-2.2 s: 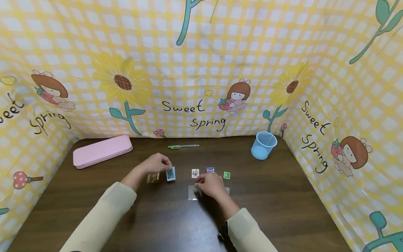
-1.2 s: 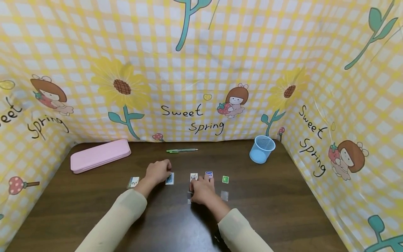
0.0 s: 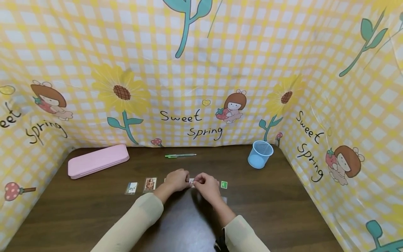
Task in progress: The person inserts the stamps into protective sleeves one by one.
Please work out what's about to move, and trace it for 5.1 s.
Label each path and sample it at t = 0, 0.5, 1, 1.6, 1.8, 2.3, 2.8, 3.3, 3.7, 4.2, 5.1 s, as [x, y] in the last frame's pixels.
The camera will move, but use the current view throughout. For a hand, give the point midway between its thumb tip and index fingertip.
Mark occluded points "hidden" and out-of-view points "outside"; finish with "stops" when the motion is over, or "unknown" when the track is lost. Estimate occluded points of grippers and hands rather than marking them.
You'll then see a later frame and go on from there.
white picture stamp: [191, 182] [193, 180] [193, 180] [192, 183] [192, 184] [192, 184] [193, 183] [188, 174] [191, 172] [193, 172] [195, 172]
left hand: [183, 182] [186, 179] [186, 180] [184, 181] [184, 182] [185, 183] [185, 182] [184, 174] [185, 169] stops

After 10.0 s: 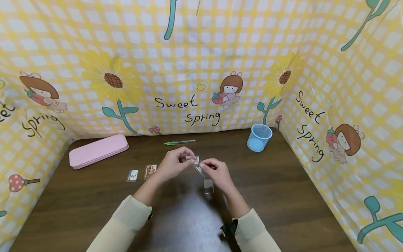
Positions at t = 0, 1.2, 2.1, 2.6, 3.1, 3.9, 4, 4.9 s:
white picture stamp: [194, 160] [191, 166] [190, 168] [190, 169] [191, 169] [192, 168] stops
left hand: [188, 159] [187, 167] [187, 170] [186, 170] [187, 171] [181, 165] [182, 165] [186, 168]

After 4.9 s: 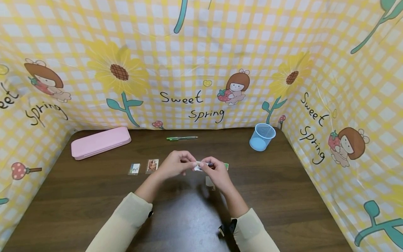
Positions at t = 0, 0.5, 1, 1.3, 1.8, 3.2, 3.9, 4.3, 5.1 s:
white picture stamp: [197, 167] [197, 167] [197, 166] [197, 165] [189, 166] hidden hidden hidden hidden
clear plastic sleeve: [198, 167] [198, 167] [197, 166] [197, 165] [189, 166] hidden hidden hidden hidden
blue-purple stamp: hidden hidden hidden hidden [209, 163] [209, 163] [210, 161] [206, 154] [207, 150]
clear plastic sleeve: [210, 181] [210, 181] [210, 181] [210, 181] [210, 181] [209, 180] [208, 176] [210, 179] [213, 170]
left hand: [189, 164] [190, 166] [188, 164] [186, 163] [180, 159] [195, 157] [202, 160] [203, 154] [203, 151]
right hand: [194, 164] [192, 165] [194, 167] [193, 167] [203, 173] [202, 179] [202, 177] [202, 175] [205, 164]

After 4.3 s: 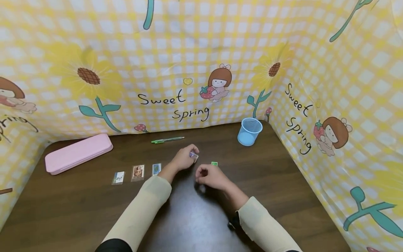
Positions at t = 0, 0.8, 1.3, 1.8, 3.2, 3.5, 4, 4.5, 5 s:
blue-purple stamp: [193, 155] [193, 152] [190, 152] [190, 153] [188, 158] [188, 158] [189, 164] [186, 167] [186, 167]
clear plastic sleeve: [198, 182] [200, 172] [196, 163] [196, 163] [195, 168] [194, 169] [196, 170] [195, 172] [194, 173]
left hand: [190, 155] [189, 153] [187, 153] [188, 154] [186, 159] [186, 159] [187, 165] [184, 169] [184, 167]
right hand: [191, 178] [193, 166] [192, 163] [191, 165] [190, 168] [190, 169] [191, 170] stops

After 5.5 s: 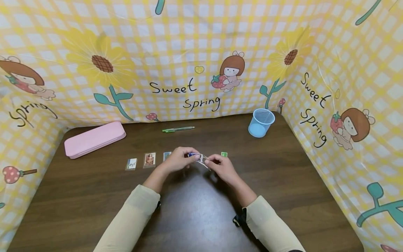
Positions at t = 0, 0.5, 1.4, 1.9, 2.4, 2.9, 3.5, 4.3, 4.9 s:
blue-purple stamp: [196, 157] [195, 158] [193, 160] [192, 162] [191, 160] [191, 161] [190, 167] [189, 163] [189, 163]
clear plastic sleeve: [204, 162] [203, 163] [202, 164] [201, 165] [201, 164] [200, 164] [198, 167] [196, 164] [196, 164]
left hand: [193, 157] [193, 158] [192, 161] [191, 162] [191, 162] [190, 162] [188, 167] [187, 162] [187, 163]
right hand: [199, 161] [199, 162] [197, 164] [196, 166] [196, 165] [194, 164] [193, 167] [192, 164] [191, 163]

